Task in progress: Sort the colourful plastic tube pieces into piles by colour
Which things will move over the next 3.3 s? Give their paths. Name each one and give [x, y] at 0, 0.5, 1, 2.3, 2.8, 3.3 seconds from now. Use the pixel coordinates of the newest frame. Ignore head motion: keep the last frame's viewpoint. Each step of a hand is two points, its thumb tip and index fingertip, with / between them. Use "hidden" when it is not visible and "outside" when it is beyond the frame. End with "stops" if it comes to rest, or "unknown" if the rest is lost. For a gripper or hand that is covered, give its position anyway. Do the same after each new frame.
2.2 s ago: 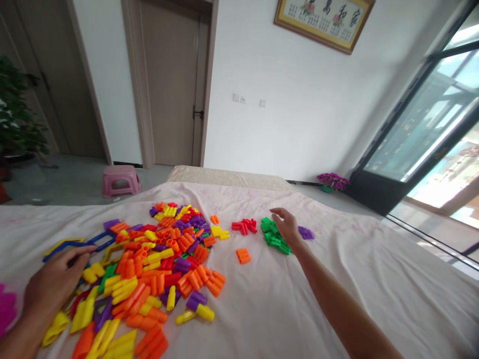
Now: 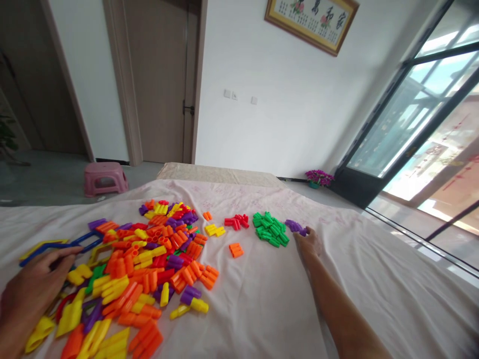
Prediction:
purple tube piece: hidden hidden hidden [264, 209] [304, 233] hidden
right hand: [296, 232]/[307, 227] [300, 231]/[305, 228] [259, 217]/[257, 214] [270, 215]/[269, 212] [310, 234]/[309, 229] [276, 218]/[271, 213]

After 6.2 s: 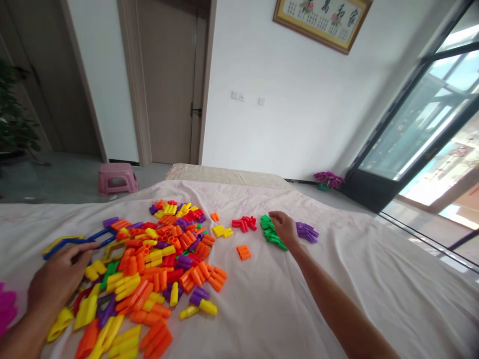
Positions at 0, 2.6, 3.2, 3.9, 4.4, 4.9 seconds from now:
purple tube piece: hidden hidden [201, 236] [268, 224] [306, 240] hidden
right hand: [273, 219]/[269, 215] [291, 218]/[289, 215] [203, 241]/[197, 237] [270, 225]/[270, 220] [312, 237]/[309, 234] [279, 225]/[277, 223]

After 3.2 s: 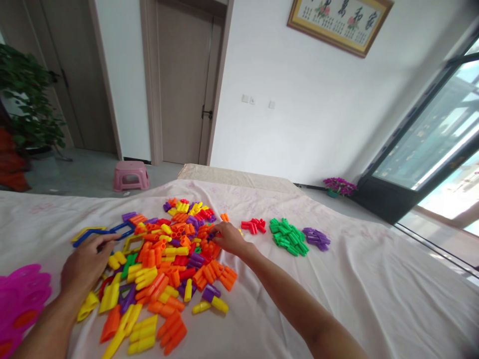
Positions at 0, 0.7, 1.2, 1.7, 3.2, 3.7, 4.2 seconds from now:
purple tube piece: [212, 235] [279, 228] [317, 247] hidden hidden hidden hidden
purple tube piece: [195, 261] [195, 261] [195, 261] [195, 261] [304, 222] [303, 228] hidden
right hand: [214, 240]/[209, 235] [281, 229]/[281, 224] [323, 244]/[320, 241] [290, 230]/[287, 227] [307, 223]/[303, 220] [306, 228]/[300, 228] [298, 218]/[290, 213]

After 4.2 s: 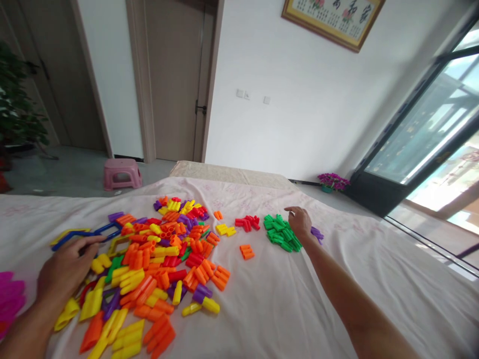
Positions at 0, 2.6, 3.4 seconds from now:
right hand: [292, 214]/[284, 209] [301, 211]/[298, 209] [181, 237]/[183, 231]

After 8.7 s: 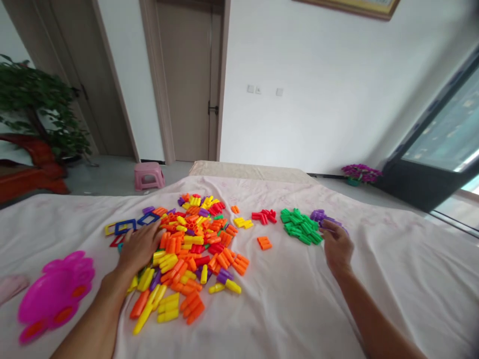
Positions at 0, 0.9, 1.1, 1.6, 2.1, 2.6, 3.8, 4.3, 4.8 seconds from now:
purple tube piece: [226, 274] [226, 274] [226, 274] [226, 274] [226, 280] [222, 272] [291, 222] [344, 241] [348, 239]
heap of mixed-colour tube pieces: [189, 249] [196, 252] [197, 248] [198, 237] [194, 234] [191, 241] stops
left hand: [161, 231]/[163, 223] [193, 226]/[192, 212] [199, 272]/[197, 238] [206, 268]/[208, 246] [203, 263]/[203, 259] [224, 283]/[220, 281] [158, 252]/[156, 239] unknown
right hand: [322, 229]/[322, 223] [241, 256]/[234, 249] [239, 259]/[232, 254] [226, 275]/[227, 276] [224, 296]/[220, 271] [221, 288]/[217, 266] [295, 224]/[293, 221] [350, 240]/[346, 238] [354, 242]/[351, 231]

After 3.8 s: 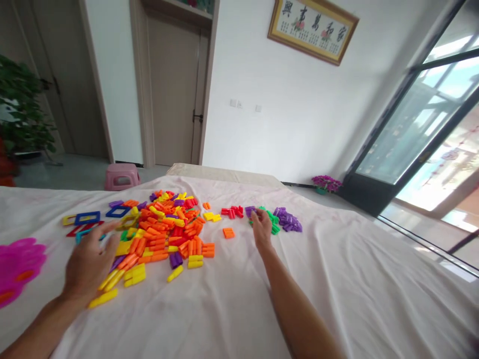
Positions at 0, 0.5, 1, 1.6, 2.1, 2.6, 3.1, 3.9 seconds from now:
purple tube piece: [250, 211] [295, 229] [297, 227] hidden hidden hidden hidden hidden
purple tube piece: hidden hidden hidden hidden hidden hidden [171, 228] [207, 231]
right hand: [252, 212]/[252, 212] [298, 228]/[298, 228] [301, 229]/[300, 221] [189, 236]/[180, 234] [176, 237]/[166, 229] [172, 227]/[164, 226] [174, 228]/[170, 228] [214, 230]/[208, 221]

